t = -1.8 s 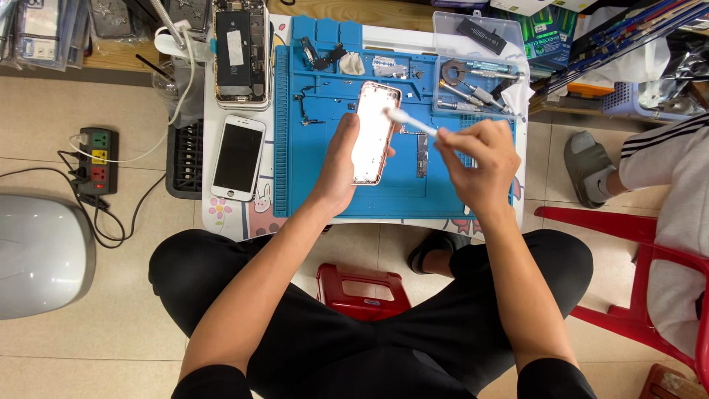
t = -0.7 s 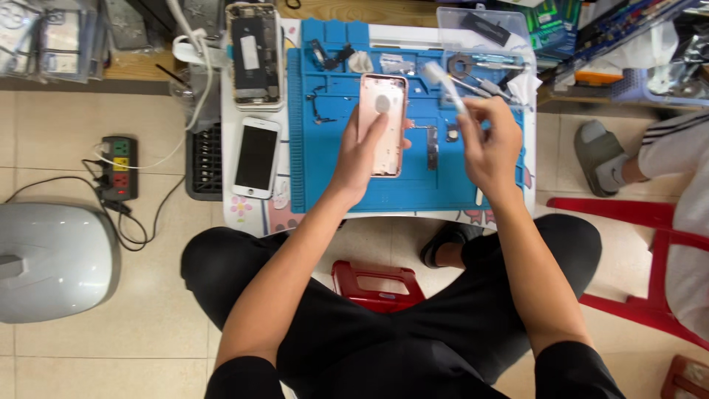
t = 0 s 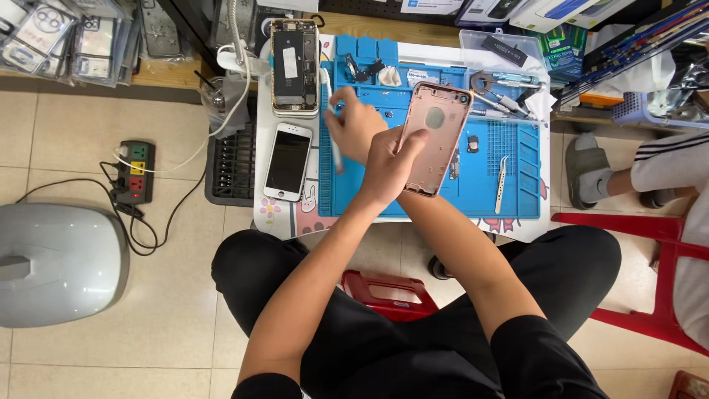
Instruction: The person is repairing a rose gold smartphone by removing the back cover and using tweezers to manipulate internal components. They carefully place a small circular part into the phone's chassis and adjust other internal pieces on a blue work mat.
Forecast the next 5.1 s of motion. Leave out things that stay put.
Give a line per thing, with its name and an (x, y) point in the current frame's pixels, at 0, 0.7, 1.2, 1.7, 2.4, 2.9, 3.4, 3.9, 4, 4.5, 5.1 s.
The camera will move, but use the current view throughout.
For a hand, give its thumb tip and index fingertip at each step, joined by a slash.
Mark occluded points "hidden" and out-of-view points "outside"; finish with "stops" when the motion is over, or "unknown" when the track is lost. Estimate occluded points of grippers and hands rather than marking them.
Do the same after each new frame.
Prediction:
rose gold phone back housing: (435, 137) (414, 141) (423, 162) (435, 170) (420, 163) (414, 156) (412, 156) (411, 157) (412, 157) (414, 159) (419, 164)
curved metal tweezers: (501, 185) (501, 185) (524, 191) (521, 162) (481, 158) (475, 156) (453, 154) (444, 149) (444, 149) (456, 153) (476, 157)
left hand: (425, 133)/(413, 160) (417, 139)/(407, 144) (426, 148)/(412, 162) (438, 156)/(425, 174) (416, 163)/(421, 153) (408, 166)/(413, 150) (409, 164)/(411, 153) (410, 163)/(411, 154) (410, 162)/(411, 154) (408, 167)/(418, 135) (409, 166)/(416, 157)
right hand: (328, 114)/(335, 105) (524, 148)/(534, 167) (503, 177)/(512, 178) (494, 160)/(476, 157) (446, 155)/(435, 151) (450, 157)/(446, 149) (437, 156)/(436, 155) (435, 155)/(434, 155) (434, 153)/(433, 153) (435, 153)/(437, 150) (439, 160)/(439, 155)

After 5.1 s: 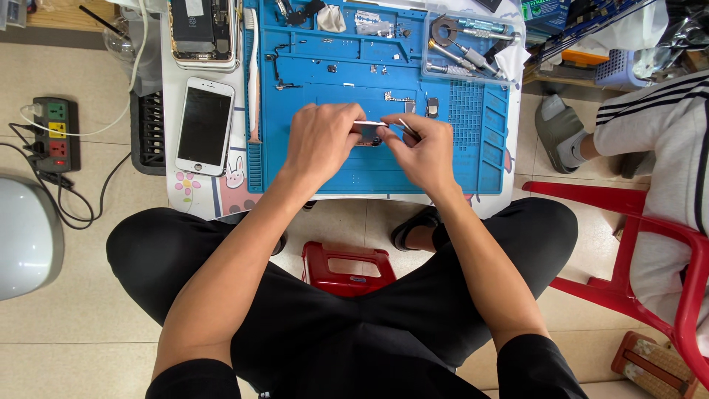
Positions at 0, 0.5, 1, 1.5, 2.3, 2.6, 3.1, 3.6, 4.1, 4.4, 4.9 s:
rose gold phone back housing: (361, 133) (358, 114) (366, 123) (364, 136) (369, 154) (375, 153) (373, 151) (369, 151) (388, 140) (397, 133) (394, 126)
curved metal tweezers: (409, 130) (427, 123) (422, 127) (419, 119) (418, 125) (425, 127) (431, 116) (427, 119) (429, 138) (423, 141) (413, 142)
left hand: (352, 135)/(358, 124) (374, 121)/(370, 136) (369, 126)/(369, 94) (363, 109)/(366, 100) (362, 105)/(367, 155) (389, 135)/(374, 154) (374, 109)/(382, 150) (372, 127)/(371, 135) (386, 140)/(386, 123) (383, 141)/(396, 127) (384, 132)/(388, 124)
right hand: (384, 128)/(383, 122) (401, 124)/(406, 101) (395, 131)/(399, 113) (393, 131)/(395, 104) (390, 127)/(392, 108) (397, 123)/(399, 105) (414, 117)/(398, 103) (406, 125)/(397, 104) (397, 143)/(410, 117) (397, 138)/(413, 116) (395, 132)/(408, 117)

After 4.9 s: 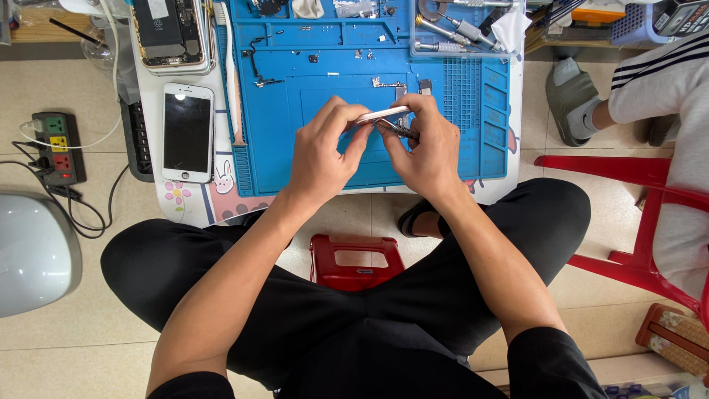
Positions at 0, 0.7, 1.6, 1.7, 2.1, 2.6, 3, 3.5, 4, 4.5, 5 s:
rose gold phone back housing: (380, 116) (381, 124) (366, 131) (365, 127) (352, 122) (345, 112) (346, 103) (329, 95) (345, 103) (349, 119) (347, 116)
curved metal tweezers: (402, 131) (399, 135) (398, 185) (401, 190) (408, 177) (403, 160) (387, 154) (383, 133) (411, 102) (395, 100) (381, 109)
left hand: (370, 124)/(372, 115) (370, 128)/(370, 130) (375, 149)/(366, 166) (374, 151)/(366, 167) (356, 153)/(367, 171) (358, 129)/(367, 145) (365, 155)/(345, 75) (339, 103)/(304, 75) (337, 104)/(296, 69) (356, 117)/(354, 98) (354, 115)/(357, 92)
right hand: (383, 122)/(394, 105) (386, 124)/(395, 115) (395, 148)/(403, 161) (398, 150)/(403, 162) (401, 135)/(400, 150) (401, 124)/(399, 145) (392, 115)/(393, 130) (376, 127)/(381, 119) (394, 91)/(387, 102) (380, 96)/(381, 90) (382, 106)/(380, 101)

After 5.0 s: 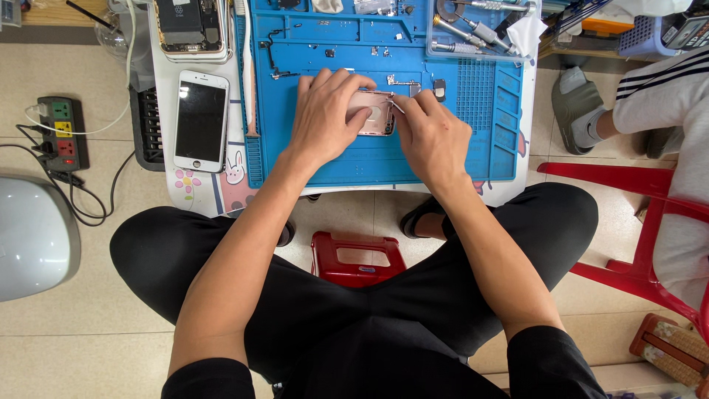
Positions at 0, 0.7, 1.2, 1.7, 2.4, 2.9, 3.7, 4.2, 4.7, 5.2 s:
rose gold phone back housing: (361, 113) (363, 112) (361, 111) (363, 113) (375, 121) (372, 114) stops
curved metal tweezers: (398, 106) (388, 104) (387, 103) (407, 105) (457, 110) (498, 123) stops
small dark flat metal blade: hidden hidden hidden hidden hidden hidden (453, 25) (401, 99) (385, 108) (385, 110)
left hand: (368, 112)/(372, 89) (373, 126)/(372, 105) (372, 128)/(364, 104) (377, 125)/(372, 76) (376, 128)/(372, 110) (375, 128)/(370, 102) (371, 129)/(372, 106) (370, 129)/(367, 111) stops
right hand: (398, 104)/(395, 99) (406, 102)/(398, 117) (395, 100)/(393, 105) (388, 105)/(399, 94) (434, 92)/(429, 95) (493, 71)/(492, 76) (466, 13)/(457, 24) (414, 99)/(406, 82) (395, 106)/(388, 103) (397, 108)/(388, 109)

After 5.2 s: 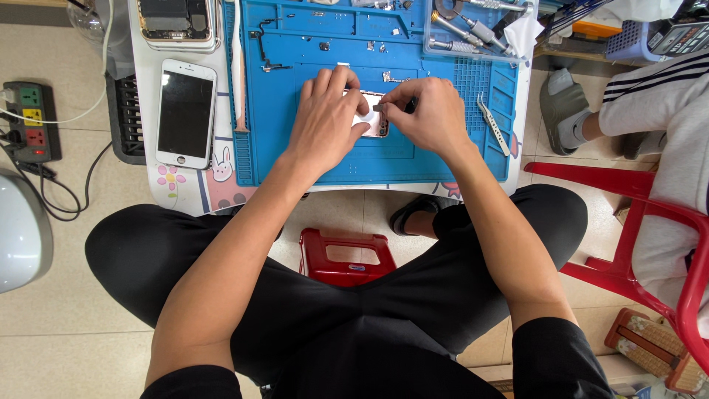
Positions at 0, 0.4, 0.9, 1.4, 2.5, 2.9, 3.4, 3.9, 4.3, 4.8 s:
left hand: (367, 126)/(359, 112) (367, 127)/(365, 89) (362, 142)/(367, 67) (362, 142)/(365, 64) (364, 140)/(366, 66) (364, 142)/(367, 69) (365, 142)/(367, 70) (365, 139)/(369, 86) (363, 139)/(369, 90) (362, 138)/(371, 94)
right hand: (392, 106)/(382, 107) (391, 105)/(379, 105) (389, 105)/(383, 106) (392, 108)/(384, 107) (386, 124)/(387, 130) (386, 124)/(388, 129) (386, 119)/(387, 123) (388, 119)/(386, 116) stops

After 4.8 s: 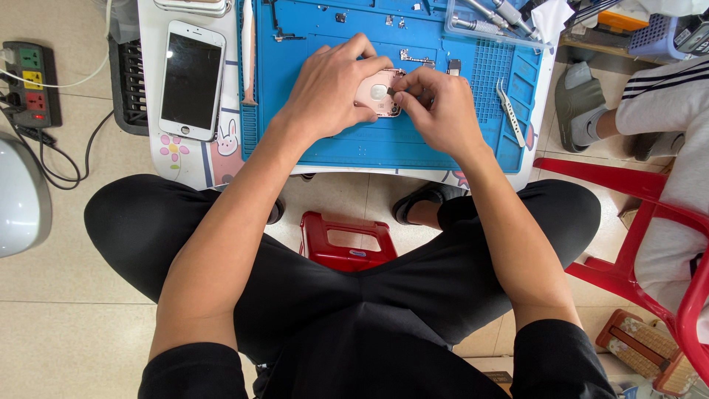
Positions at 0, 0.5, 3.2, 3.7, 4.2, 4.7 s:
rose gold phone back housing: (371, 92) (373, 82) (346, 7) (383, 109) (381, 107) (384, 113)
small dark flat metal blade: (393, 92) (395, 81) (397, 64) (436, 69) (406, 84) (410, 84)
left hand: (372, 118)/(385, 72) (382, 98)/(384, 63) outside (388, 80)/(386, 89) (384, 96)/(384, 97) (388, 103)/(386, 99)
right hand: (400, 96)/(400, 96) (400, 82)/(396, 81) (400, 85)/(387, 83) (436, 80)/(437, 53) (421, 89)/(413, 79) (421, 82)/(416, 81)

